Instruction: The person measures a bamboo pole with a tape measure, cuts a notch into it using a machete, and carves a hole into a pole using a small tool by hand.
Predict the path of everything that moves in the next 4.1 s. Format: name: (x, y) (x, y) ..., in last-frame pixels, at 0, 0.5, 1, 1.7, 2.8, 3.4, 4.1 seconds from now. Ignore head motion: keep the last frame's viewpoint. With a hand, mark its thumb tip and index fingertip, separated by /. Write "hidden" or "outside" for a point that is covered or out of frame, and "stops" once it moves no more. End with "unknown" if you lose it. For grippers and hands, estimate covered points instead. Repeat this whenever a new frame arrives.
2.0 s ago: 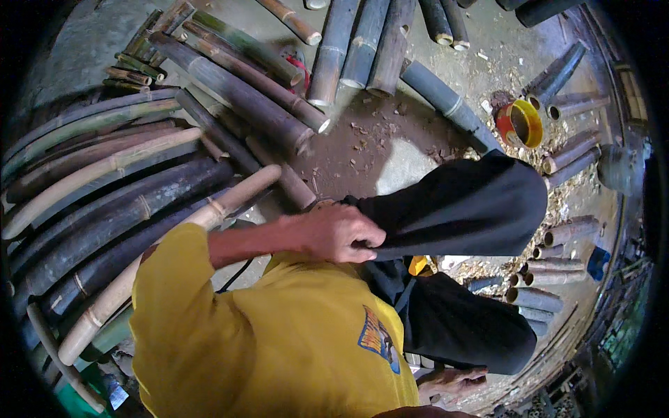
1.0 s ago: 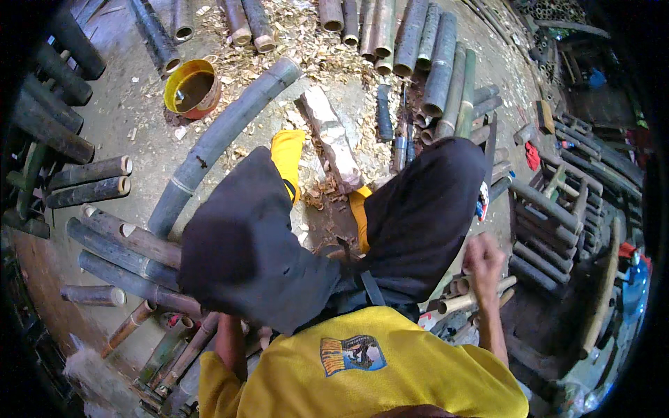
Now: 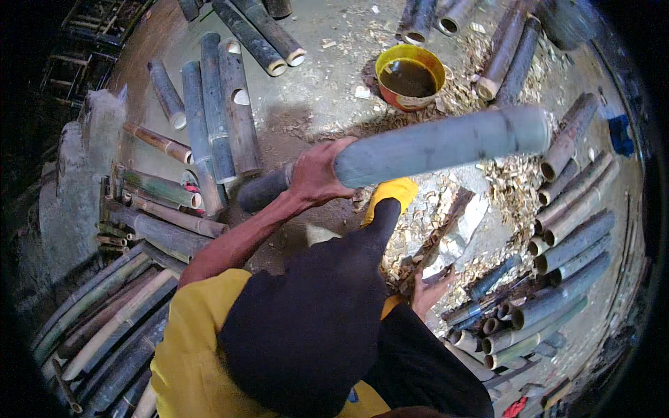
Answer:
thick blue-gray bamboo pole: (382, 158) (306, 109) (323, 118) (261, 108) (280, 100) stops
white-topped wooden block: (456, 234) (457, 230) (456, 236) (492, 214) (493, 231) (467, 191) (469, 212)
left hand: (353, 190)/(351, 139) (315, 133)/(306, 119) (329, 130)/(311, 115) (257, 95)/(244, 90) (459, 171)/(478, 170) (454, 201)/(481, 193) (473, 248)/(489, 232)
right hand: (420, 271)/(455, 266) (420, 271)/(454, 266) (422, 273)/(456, 269) (451, 239)/(479, 225) (506, 344)/(502, 346) (485, 334)/(490, 345) (495, 350)/(493, 343)

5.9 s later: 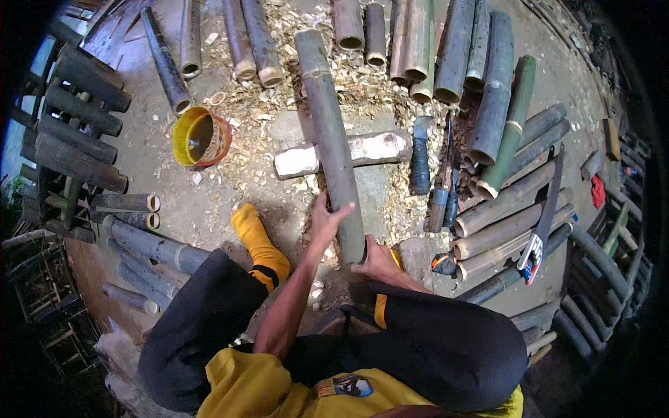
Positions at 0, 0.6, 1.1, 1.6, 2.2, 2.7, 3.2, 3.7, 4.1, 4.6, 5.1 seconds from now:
orange and black tape measure: (444, 264) (444, 264) (439, 264) (430, 261) (373, 262) (350, 211) (320, 116) (364, 265) stops
short knife with black handle: (420, 157) (420, 157) (420, 157) (420, 157) (420, 157) (420, 157) (429, 171) (414, 216) (378, 225) (372, 217) (371, 210)
left hand: (349, 201)/(329, 188) (283, 174)/(277, 166) (357, 237)/(359, 224) (404, 264)/(400, 238) (384, 270)/(375, 252) (343, 187)/(350, 189) (314, 96)/(326, 99) (353, 238)/(364, 244) stops
right hand: (351, 265)/(363, 240) (435, 293)/(445, 280) (432, 269)/(441, 255) (416, 273)/(434, 247) (394, 268)/(389, 250) (419, 176)/(428, 155) (423, 188)/(440, 163) (409, 231)/(410, 220) (393, 238)/(390, 221) (391, 230)/(386, 211) (387, 222)/(384, 204)

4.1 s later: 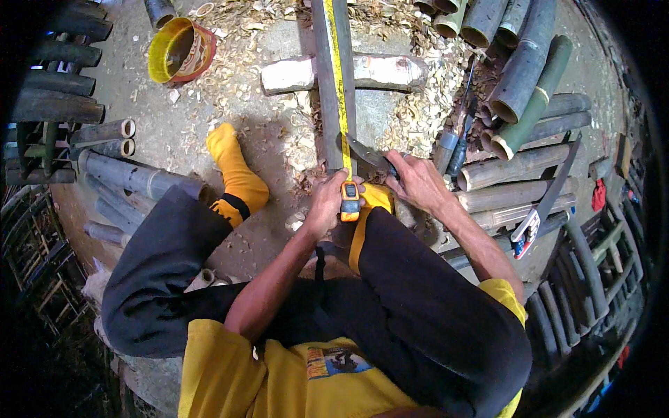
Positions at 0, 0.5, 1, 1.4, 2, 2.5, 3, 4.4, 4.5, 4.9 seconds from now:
orange and black tape measure: (349, 201) (348, 203) (349, 202) (355, 202) (328, 194) (276, 140) (227, 103) (181, 119) stops
short knife with black handle: (376, 160) (370, 149) (370, 141) (370, 139) (472, 150) (442, 77) (439, 109) stops
short dark bamboo tube: outside outside outside outside outside outside outside (477, 161) (492, 233) (388, 130)
left hand: (344, 168)/(356, 177) (345, 170)/(357, 182) (344, 169)/(357, 181) (350, 172)/(352, 177) (325, 168)/(331, 175) (256, 112)/(263, 111) (215, 90)/(207, 88) (436, 163)/(426, 158) (427, 179)/(426, 156) (390, 184)/(416, 74)
right hand: (390, 178)/(391, 158) (389, 168)/(388, 145) (387, 159)/(386, 137) (387, 157)/(387, 137) (447, 161)/(470, 138) (424, 98)/(444, 80) outside (499, 242)/(533, 225) (499, 270)/(536, 258) (418, 188)/(528, 90)

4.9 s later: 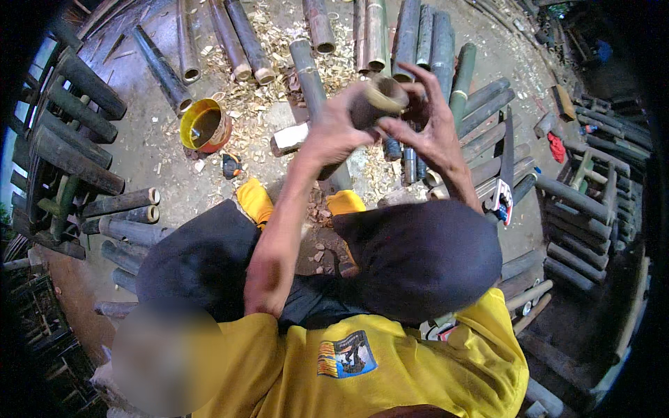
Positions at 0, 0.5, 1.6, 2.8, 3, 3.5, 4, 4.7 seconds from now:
short dark bamboo tube: (368, 113) (275, 131) (281, 130) (260, 125) (252, 127) (273, 145) (290, 127) (348, 100)
long machete: (409, 162) (409, 162) (389, 167) (331, 109) (315, 105) (307, 115) (351, 152) hidden
left hand: (377, 136)/(371, 91) (292, 98)/(275, 85) (290, 95)/(271, 87) (220, 94)/(205, 93) (243, 95)/(225, 89) (284, 109)/(268, 103) (317, 114)/(297, 99) (346, 110)/(319, 102)
right hand: (386, 123)/(406, 75) (411, 184)/(425, 172) (378, 188)/(387, 177) (320, 160)/(340, 142) (322, 158)/(342, 143) (325, 166)/(341, 151) (346, 158)/(356, 149) (372, 156)/(382, 147)

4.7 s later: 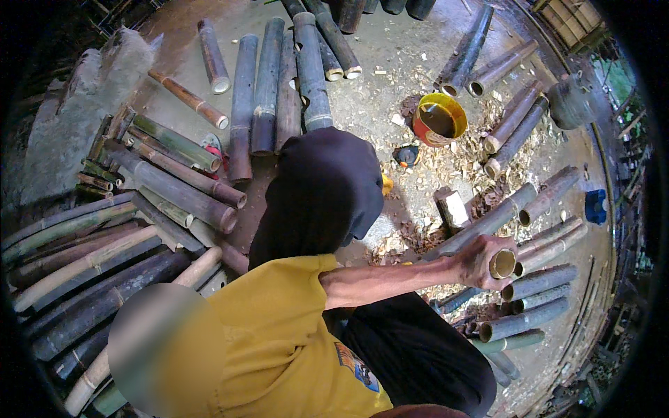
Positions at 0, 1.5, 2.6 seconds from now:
short dark bamboo tube: (495, 263) (486, 223) (505, 242)
left hand: (506, 284)/(511, 261) (492, 228)/(498, 209) (511, 246)/(517, 220)
right hand: (439, 287)/(447, 292) (416, 299)/(420, 305) (414, 305)/(418, 311)

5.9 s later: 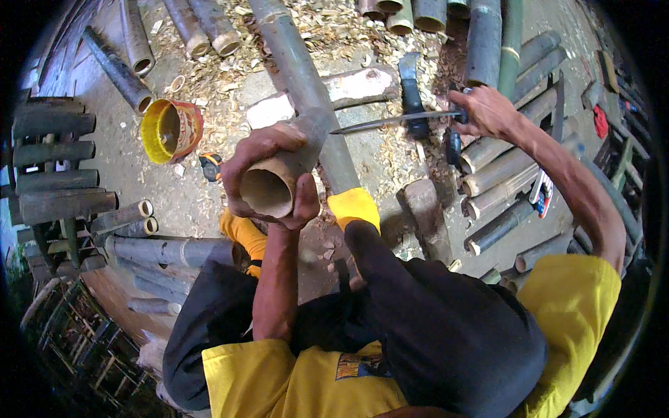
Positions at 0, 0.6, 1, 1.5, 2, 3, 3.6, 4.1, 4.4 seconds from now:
thick blue-gray bamboo pole: (172, 252) (172, 252) (164, 248) (128, 252) (112, 233) stops
short dark bamboo tube: (286, 163) (259, 176) (250, 190) stops
long machete: (402, 119) (420, 115) (419, 110) (398, 123) (172, 137) (129, 192) (266, 127) (263, 127) (260, 120)
wooden club mallet: (428, 217) (428, 217) (428, 217) (428, 217) (419, 206) (418, 200) (364, 126) (355, 123) (358, 115)
left hand: (307, 170)/(260, 142) (223, 125)/(211, 134) (217, 235)/(204, 261) (146, 249)/(150, 250) (225, 180)/(216, 177) (140, 241)/(127, 219) (232, 152)/(223, 160) (227, 142)/(214, 150) (225, 139)/(211, 147)
right hand: (462, 123)/(462, 102) (439, 172)/(448, 161) (427, 171)/(440, 161) (414, 182)/(429, 166) (406, 212)/(425, 174) (423, 237)/(439, 190) (370, 161)/(393, 92) (370, 158)/(383, 93) (371, 153)/(383, 87)

